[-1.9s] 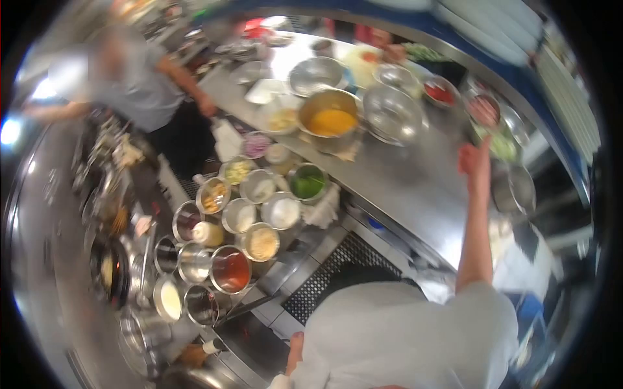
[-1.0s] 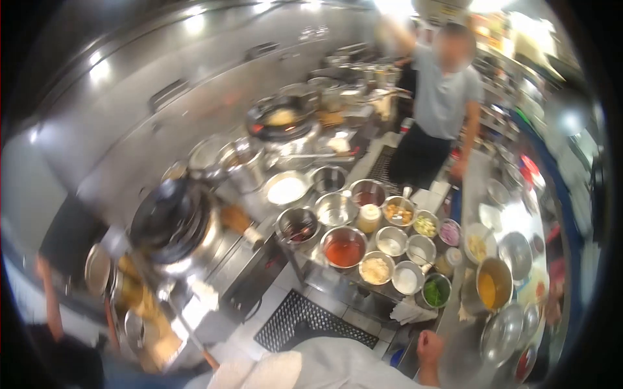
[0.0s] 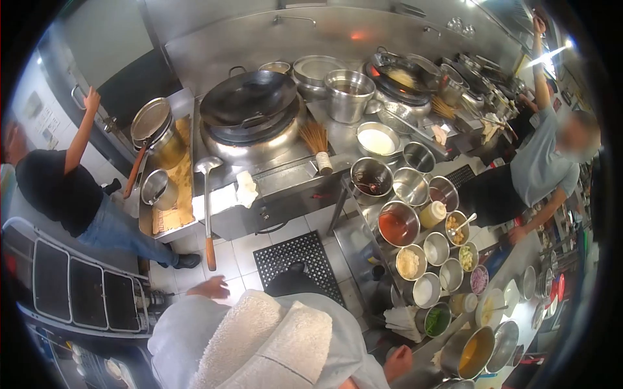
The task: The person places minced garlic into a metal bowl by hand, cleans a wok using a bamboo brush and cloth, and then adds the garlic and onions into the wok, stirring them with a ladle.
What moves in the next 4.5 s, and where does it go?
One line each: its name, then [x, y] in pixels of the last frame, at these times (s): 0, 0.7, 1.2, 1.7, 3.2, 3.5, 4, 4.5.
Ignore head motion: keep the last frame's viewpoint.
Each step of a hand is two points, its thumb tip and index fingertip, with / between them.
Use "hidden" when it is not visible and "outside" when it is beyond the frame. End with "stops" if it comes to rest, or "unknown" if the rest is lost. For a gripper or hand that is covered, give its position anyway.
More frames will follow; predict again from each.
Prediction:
long steel ladle with wooden handle: [206, 209] [209, 141] [308, 87] [318, 71] [324, 72] [330, 66] [303, 84] [254, 86]
left hand: [223, 276]/[231, 287] [242, 208]/[236, 209] [232, 193]/[231, 191] [225, 212]/[224, 208] [225, 203]/[224, 199] [237, 191]/[237, 186] [257, 167]/[260, 159] [246, 133]/[248, 131]
right hand: [404, 347]/[405, 346] [274, 210]/[274, 186] [299, 108]/[303, 105] [308, 71]/[311, 74] [328, 70]/[326, 69] [341, 63]/[333, 68] [310, 111]/[321, 106] [242, 121]/[240, 110]

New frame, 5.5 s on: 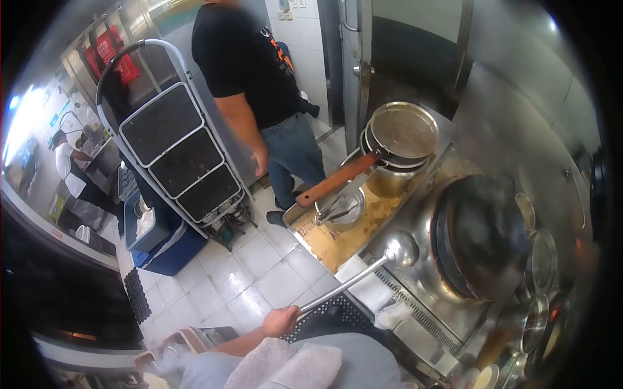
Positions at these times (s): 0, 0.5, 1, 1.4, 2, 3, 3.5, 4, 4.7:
long steel ladle with wooden handle: [346, 285] [349, 286] [350, 284] [361, 277] stops
bamboo wok brush: [490, 352] [490, 283] [483, 272] [483, 235] [481, 258] [492, 257] [486, 225] [489, 275] [478, 208]
small crumpled white cloth: [392, 315] [392, 315] [392, 315] [392, 315] [398, 312] [366, 306] [373, 311] [363, 306] [356, 323]
left hand: [299, 315]/[297, 314] [312, 317]/[309, 316] [319, 322]/[317, 316] [372, 322]/[375, 300] [395, 329]/[396, 306] [366, 291]/[379, 289] [372, 299]/[396, 295] [358, 294]/[380, 289] [356, 316]/[369, 304]
right hand: [479, 375]/[476, 371] [503, 309]/[510, 287] [496, 297]/[498, 273] [484, 259]/[491, 240] [489, 284]/[491, 266] [493, 285]/[497, 264] [490, 254]/[498, 236] [506, 293]/[504, 270] [482, 230]/[486, 216]

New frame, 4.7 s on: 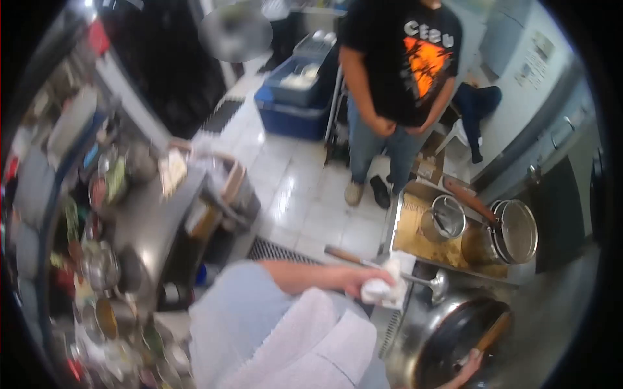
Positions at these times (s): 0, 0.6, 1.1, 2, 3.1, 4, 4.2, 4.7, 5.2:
bamboo wok brush: [492, 336] outside [463, 364] [455, 374] outside outside outside outside hidden
small crumpled white cloth: [380, 289] [449, 361] [440, 362] [453, 327] [441, 324] [435, 328] [437, 329] [434, 328] [442, 347]
large black wok: [472, 348] [472, 348] [472, 348] [477, 354] [501, 320] [480, 360] [480, 362] [480, 360] [466, 362]
left hand: [395, 281]/[403, 287] [463, 355]/[446, 370] [447, 367]/[437, 373] [453, 333]/[454, 332] [439, 329]/[449, 320] [429, 334]/[445, 326] [431, 334]/[446, 326] [428, 335]/[446, 325] [443, 352]/[446, 349]
right hand: [473, 353]/[484, 350] outside outside/[458, 380] [425, 386]/outside outside outside outside outside unknown

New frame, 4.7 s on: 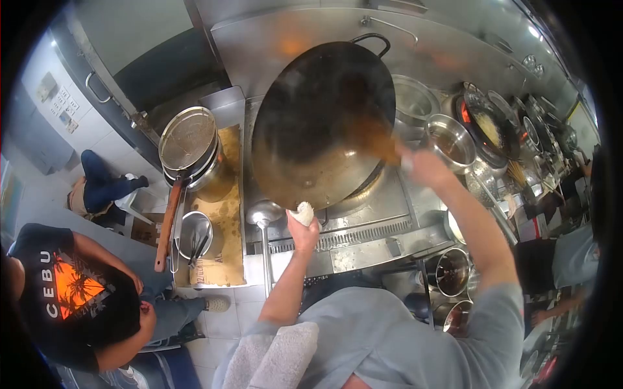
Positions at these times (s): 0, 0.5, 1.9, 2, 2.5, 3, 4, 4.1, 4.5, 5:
long steel ladle with wooden handle: [266, 256] [266, 256] [266, 256] [266, 256] [266, 256] [266, 256] [348, 167] [387, 147] [463, 183] [484, 192]
bamboo wok brush: [378, 139] [437, 32] [359, 92] [357, 87] [360, 84] [344, 137] [402, 207] stops
small crumpled white cloth: [304, 214] [320, 192] [304, 218] [287, 243] [254, 298] [259, 300] [372, 271] [406, 253] [397, 257] [319, 251]
large black wok: [324, 126] [330, 141] [323, 138] stops
left hand: [313, 216]/[297, 202] [325, 188]/[322, 184] [305, 210]/[309, 209] [296, 243]/[294, 235] [261, 298]/[260, 289] [262, 277]/[268, 277] [380, 274]/[369, 254] [410, 261]/[399, 234] [402, 272]/[407, 221] [326, 258]/[311, 246]
right hand: [415, 175]/[401, 152] [476, 91]/[475, 50] [375, 114]/[375, 95] [365, 116]/[368, 97] [380, 109]/[374, 89] [344, 127]/[344, 108] [406, 249]/[414, 225] [396, 288]/[391, 256] [424, 250]/[426, 248] [474, 217]/[476, 205]

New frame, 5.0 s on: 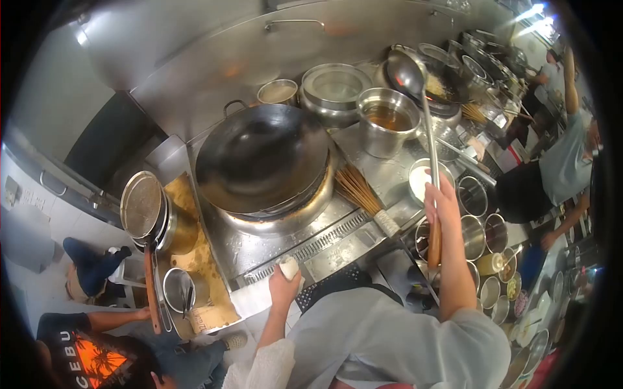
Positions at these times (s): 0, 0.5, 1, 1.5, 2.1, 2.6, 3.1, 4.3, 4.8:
long steel ladle with wooden handle: [431, 156] [424, 138] [425, 139] [428, 134] [417, 147] [303, 162] [330, 158] [429, 131] [348, 165]
left hand: [300, 272]/[282, 266] [298, 274]/[280, 274] [295, 261]/[276, 244] [304, 205]/[297, 199] [296, 204]/[291, 206] [344, 268]/[336, 270] [377, 335]/[375, 331] [384, 315]/[384, 312] [343, 302]/[339, 309]
right hand: [429, 186]/[427, 172] [420, 141]/[428, 152] [433, 139]/[429, 143] [442, 138]/[428, 139] [431, 154]/[413, 155] [306, 166]/[301, 172] [335, 180]/[335, 175] [438, 136]/[440, 142] [366, 170]/[345, 174]

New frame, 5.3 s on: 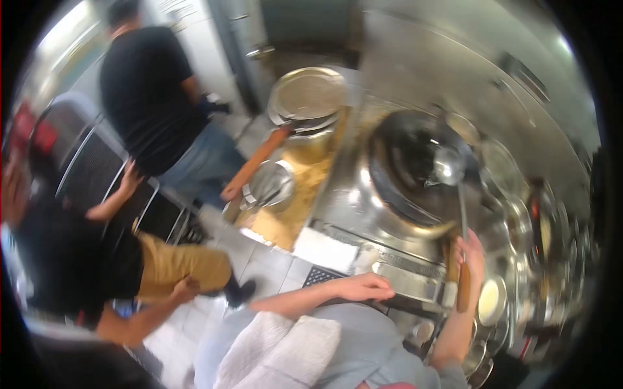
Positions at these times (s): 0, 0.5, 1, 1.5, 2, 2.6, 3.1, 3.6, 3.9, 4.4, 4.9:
long steel ladle with wooden handle: [462, 219] [450, 207] [449, 219] stops
metal bowl with minced garlic: hidden hidden hidden hidden hidden hidden outside outside outside [404, 316] [416, 195]
left hand: [391, 294]/[376, 301] [391, 315]/[383, 319] [368, 333]/[365, 323] [397, 314]/[413, 292] [396, 318]/[410, 304] [355, 348]/[352, 342] [340, 346]/[339, 346] outside [367, 374]/[381, 368] [375, 318]/[384, 311] [397, 209]/[394, 181]
right hand: [460, 240]/[461, 227] [449, 241]/[457, 223] outside outside outside outside outside outside outside [444, 344]/[442, 343] [457, 258]/[465, 237]

